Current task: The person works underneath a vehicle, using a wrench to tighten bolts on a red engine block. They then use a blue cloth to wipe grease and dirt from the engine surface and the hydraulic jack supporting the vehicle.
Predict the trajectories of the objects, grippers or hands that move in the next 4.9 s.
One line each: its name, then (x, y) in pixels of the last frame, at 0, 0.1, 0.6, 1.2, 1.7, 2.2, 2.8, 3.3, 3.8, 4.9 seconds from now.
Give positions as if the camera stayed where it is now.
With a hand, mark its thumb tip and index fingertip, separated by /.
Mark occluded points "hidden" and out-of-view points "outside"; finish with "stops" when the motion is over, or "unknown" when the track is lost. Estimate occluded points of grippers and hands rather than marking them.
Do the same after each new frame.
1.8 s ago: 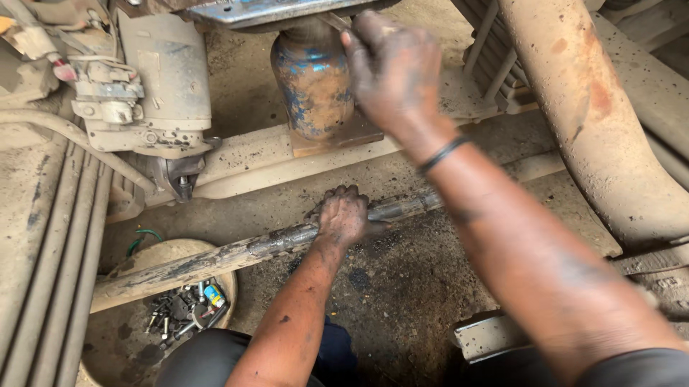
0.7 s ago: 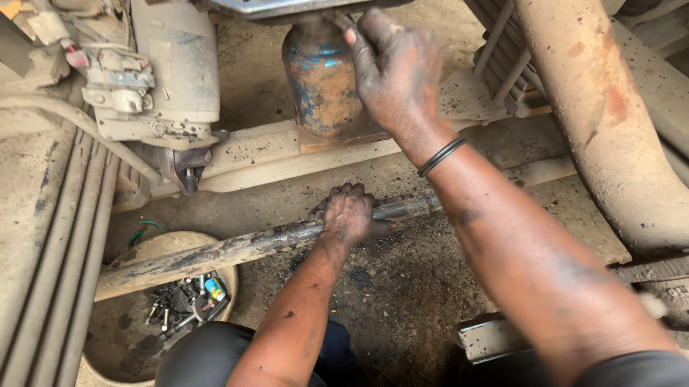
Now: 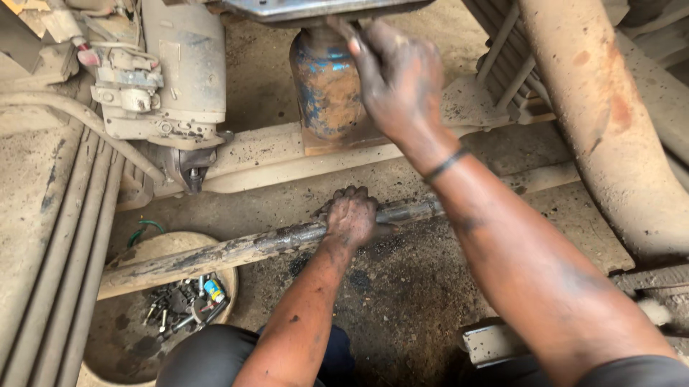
flat metal scraper blade: (342, 28) (370, 28) (343, 26) (351, 26) (354, 30) (358, 33) (371, 27) (338, 31) (359, 36) (269, 61)
right hand: (363, 33)/(369, 56) (372, 39)/(374, 59) (357, 37)/(364, 54) (363, 26)/(370, 49) (334, 27)/(353, 48) (385, 48)/(391, 71) (390, 39)/(400, 62) (351, 40)/(366, 60) (369, 51)/(373, 65) (306, 67)/(306, 67)

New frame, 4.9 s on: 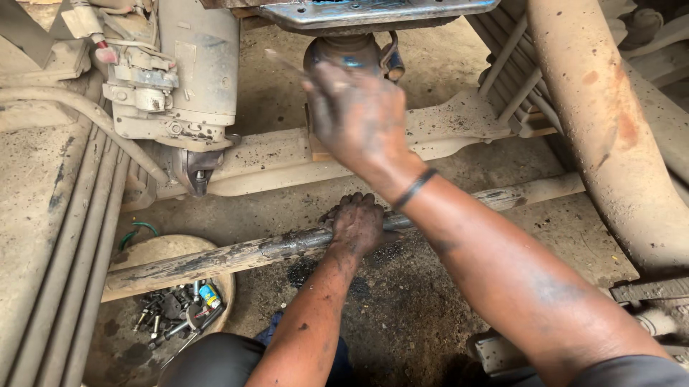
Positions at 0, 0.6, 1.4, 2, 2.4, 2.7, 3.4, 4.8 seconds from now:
flat metal scraper blade: (289, 67) (463, 41) (429, 41) (470, 32) (485, 18) (489, 22) (476, 17) (473, 21)
left hand: (401, 246)/(371, 222) (400, 242)/(372, 222) (405, 239)/(379, 201) (397, 245)/(369, 223) stops
right hand: (325, 74)/(325, 74) (461, 76)/(455, 81) (424, 57)/(407, 86) (469, 51)/(459, 63) (509, 27)/(500, 23) (512, 30)/(508, 21) (492, 19)/(492, 21) (484, 24)/(491, 22)

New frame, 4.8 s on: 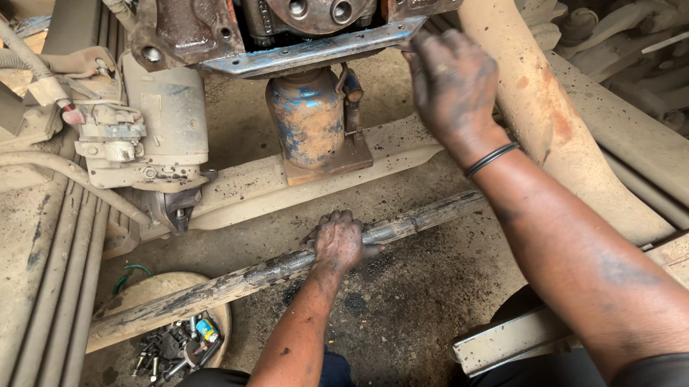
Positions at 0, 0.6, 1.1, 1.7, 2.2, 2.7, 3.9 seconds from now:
flat metal scraper blade: (401, 47) (359, 58) (317, 73) (317, 70) (302, 84) (258, 72) (324, 65)
right hand: (410, 48)/(416, 45) (374, 59)/(377, 60) (335, 81)/(343, 84) (324, 68)/(329, 70) (305, 101)/(320, 101) (286, 95)/(302, 116) (340, 66)/(343, 87)

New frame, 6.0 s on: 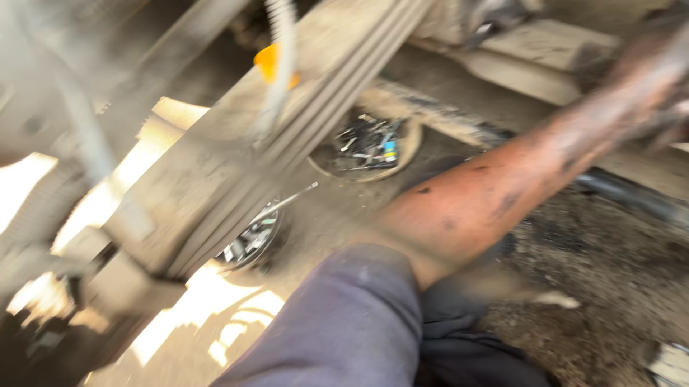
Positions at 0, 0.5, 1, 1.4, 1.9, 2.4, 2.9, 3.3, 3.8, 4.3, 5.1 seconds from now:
dirty grey and red rag: hidden hidden (633, 152) (648, 138) (651, 133) (642, 139) (615, 144) (639, 139) (626, 135) (639, 132) outside
left hand: (666, 45)/(647, 43) (393, 165)/(388, 173) (273, 248)/(264, 247) (251, 215)/(248, 213) (388, 146)/(387, 141) (368, 186)/(365, 180) (368, 189)/(366, 184) (365, 169)/(366, 162) (266, 196)/(255, 203) (612, 72)/(595, 57) outside

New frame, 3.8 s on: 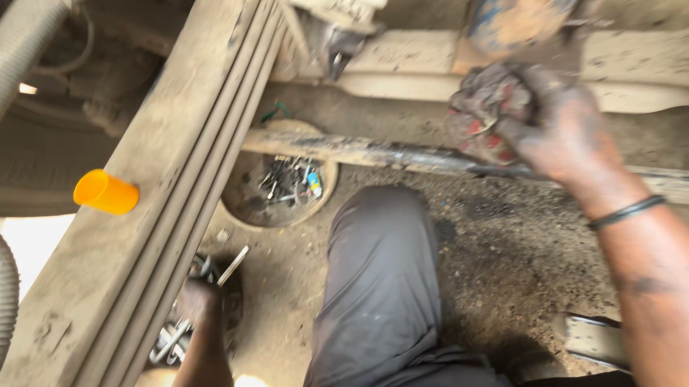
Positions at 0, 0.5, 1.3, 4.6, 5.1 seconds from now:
dirty grey and red rag: (490, 111) (496, 109) (612, 61) hidden hidden
blue cloth: hidden hidden hidden (290, 173) (220, 297)
left hand: (211, 271)/(202, 282) (452, 67)/(436, 54) (558, 86)/(559, 94) (262, 216)/(244, 214) (197, 285)/(186, 299)
right hand: (501, 126)/(511, 67) (540, 95)/(513, 91) (604, 61)/(583, 65) unknown

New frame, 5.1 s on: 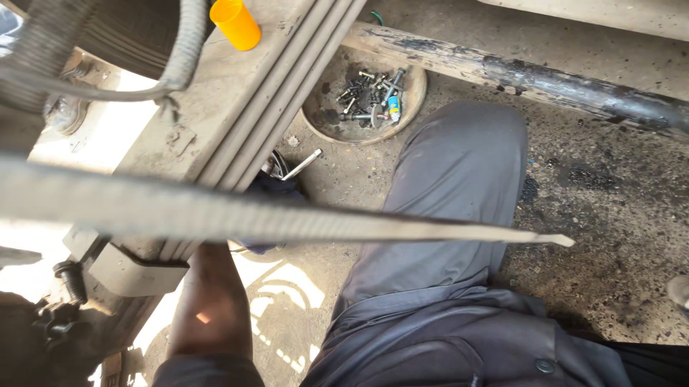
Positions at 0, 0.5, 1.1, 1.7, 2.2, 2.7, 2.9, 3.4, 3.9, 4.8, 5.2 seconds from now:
dirty grey and red rag: hidden hidden outside (282, 154) hidden hidden hidden hidden hidden hidden hidden
blue cloth: (269, 199) hidden hidden (304, 241) (523, 37) outside outside hidden outside outside outside
left hand: (252, 183)/(241, 193) (255, 174)/(243, 180) (331, 197)/(320, 198) (319, 248)/(329, 242) (552, 57)/(579, 4) outside outside outside outside outside outside

